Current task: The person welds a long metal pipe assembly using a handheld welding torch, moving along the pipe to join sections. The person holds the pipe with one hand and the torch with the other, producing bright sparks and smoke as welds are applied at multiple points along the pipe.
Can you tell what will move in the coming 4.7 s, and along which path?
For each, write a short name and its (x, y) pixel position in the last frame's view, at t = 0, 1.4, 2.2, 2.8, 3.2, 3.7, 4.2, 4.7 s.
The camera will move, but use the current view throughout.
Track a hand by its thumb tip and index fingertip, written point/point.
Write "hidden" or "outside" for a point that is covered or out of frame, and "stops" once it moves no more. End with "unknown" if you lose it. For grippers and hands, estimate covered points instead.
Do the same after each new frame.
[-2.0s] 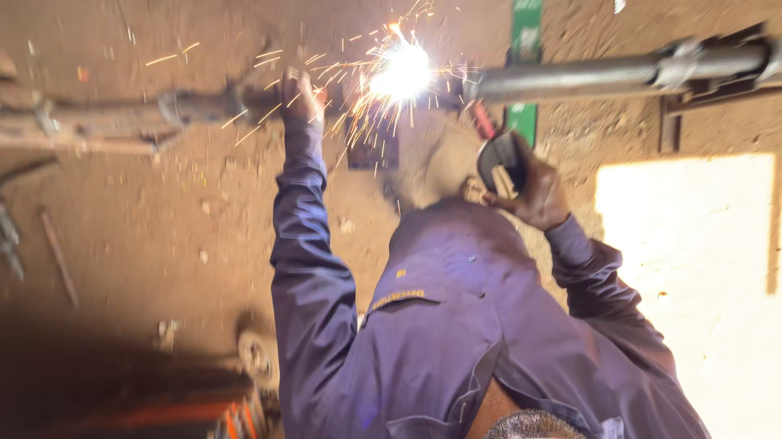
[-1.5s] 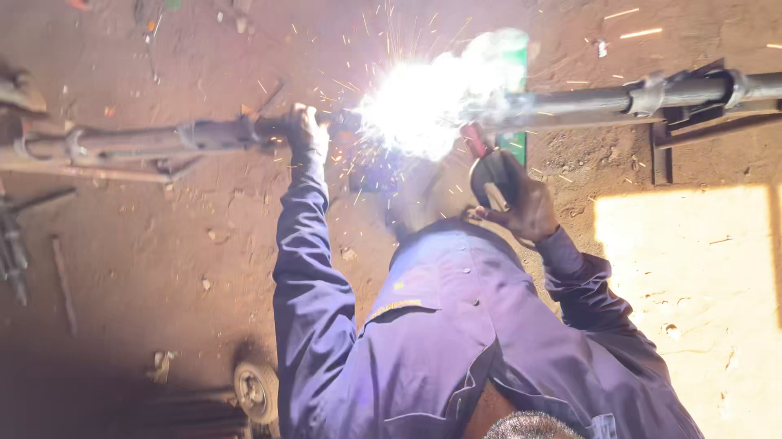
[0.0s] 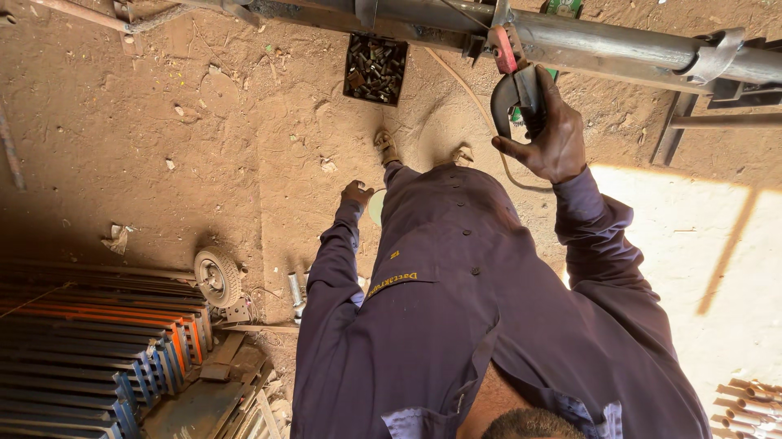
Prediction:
left hand: (379, 183)/(365, 178) (412, 126)/(414, 106) (467, 100)/(498, 96) (468, 96)/(500, 92) (479, 99)/(507, 96) (480, 98)/(509, 95) (471, 94)/(504, 89) (455, 94)/(485, 94)
right hand: (491, 138)/(545, 66) (497, 143)/(549, 66) (498, 149)/(549, 70) (494, 147)/(512, 91) (495, 146)/(527, 80) (496, 145)/(516, 92) (490, 142)/(540, 62) (498, 133)/(553, 56)

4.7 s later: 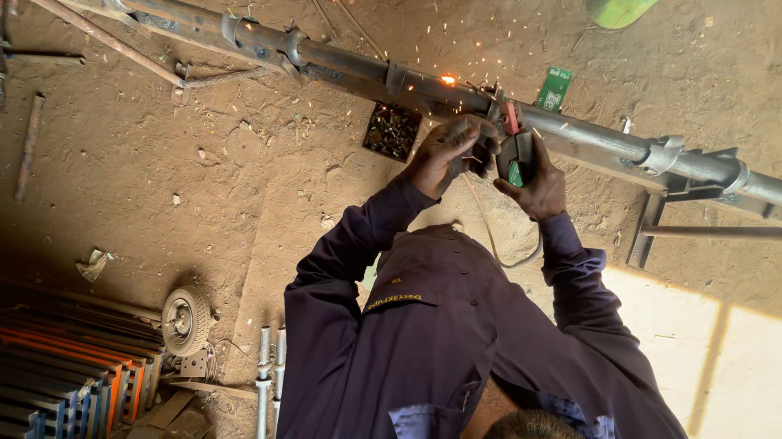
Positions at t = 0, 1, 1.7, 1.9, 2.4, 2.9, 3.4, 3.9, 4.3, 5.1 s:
red and black welding torch (electrode holder): (514, 145) (455, 201) (441, 200) (446, 190) (367, 167) (292, 163) (285, 147) (276, 137) (272, 134) (271, 133)
left hand: (469, 128)/(490, 133) (345, 101)/(339, 87) (405, 101)/(415, 52) (429, 109)/(431, 78) (310, 76)/(318, 32) (299, 72)/(310, 36) (291, 61)/(302, 31) (284, 53)/(294, 25) stops
right hand: (494, 184)/(538, 133) (419, 216)/(475, 204) (400, 216)/(462, 207) (404, 206)/(464, 194) (330, 186)/(385, 171) (254, 175)/(311, 164) (248, 161)/(305, 150) (239, 155)/(296, 140) (235, 153)/(292, 135) (236, 151)/(292, 132)

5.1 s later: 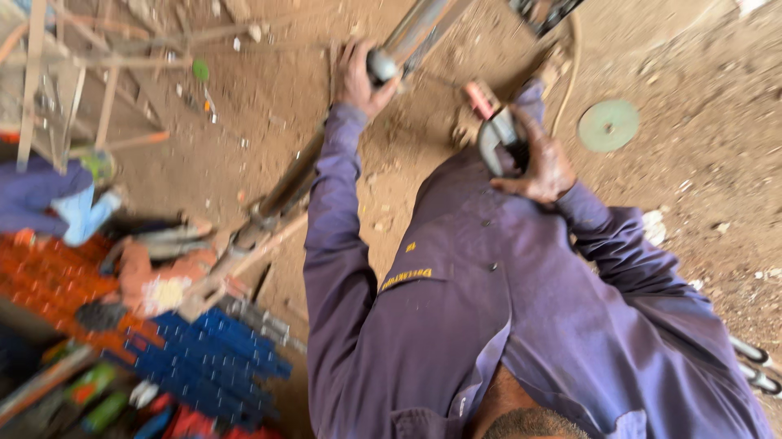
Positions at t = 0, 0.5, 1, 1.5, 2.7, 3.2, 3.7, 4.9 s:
red and black welding torch (electrode holder): (499, 132) (486, 127) (487, 124) (486, 124) (539, 120) (554, 98) outside outside
left hand: (392, 78)/(374, 43) (391, 79)/(369, 42) (388, 71)/(369, 42) (388, 73)/(367, 35) (409, 57)/(391, 30) (413, 53)/(393, 28) (361, 108)/(329, 95) (376, 153)/(326, 132)
right hand: (495, 184)/(515, 104) (484, 178)/(503, 102) (485, 176)/(504, 101) (485, 176)/(505, 99) (525, 174)/(562, 98) (542, 158)/(577, 70) (595, 29)/outside outside

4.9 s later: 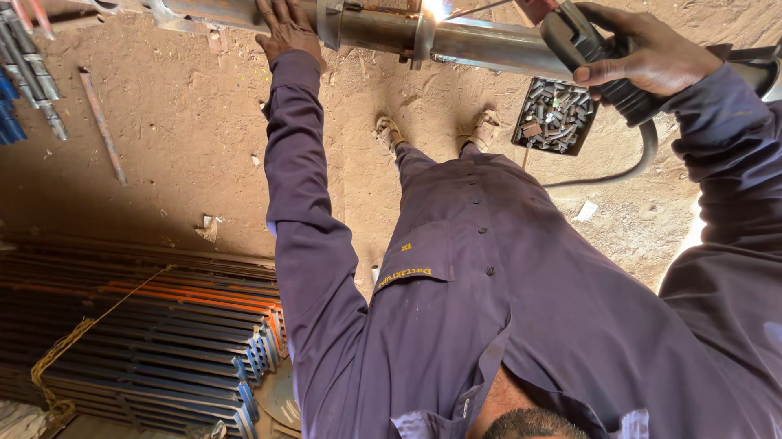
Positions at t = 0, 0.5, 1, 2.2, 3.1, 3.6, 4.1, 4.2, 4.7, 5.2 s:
red and black welding torch (electrode holder): (580, 46) (586, 45) (560, 39) (575, 29) (597, 36) (529, 118) (484, 131) (482, 131) (482, 126) (481, 123)
left hand: (315, 63)/outside (316, 59)/outside (320, 29)/outside (316, 32)/outside (326, 53)/outside (335, 43)/outside (345, 12)/outside (343, 17)/outside (350, 12)/outside (353, 9)/outside
right hand: (579, 79)/(568, 14) (592, 55)/(572, 22) (564, 107)/(569, 3) (580, 72)/(572, 8) (578, 94)/(609, 9) (492, 165)/(560, 107) (446, 164)/(516, 123) (446, 163)/(516, 124) (442, 157)/(512, 119) (445, 156)/(514, 117)

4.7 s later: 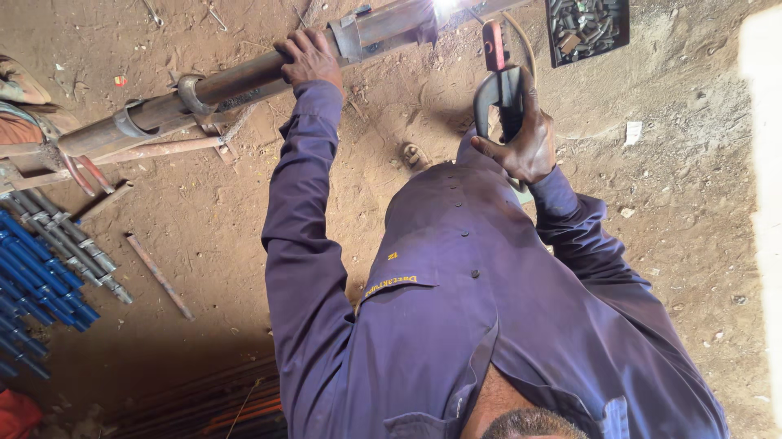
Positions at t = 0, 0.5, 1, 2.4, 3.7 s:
red and black welding torch (electrode holder): (500, 90) (498, 88) (517, 68) (556, 94) (598, 138)
left hand: (323, 70)/(304, 26) (324, 65)/(305, 27) (340, 25)/outside (337, 26)/outside (470, 68)/(473, 52)
right hand: (474, 142)/(528, 67) (477, 138)/(528, 65) (494, 119)/(540, 47) (521, 140)/(574, 86) (557, 173)/(620, 135)

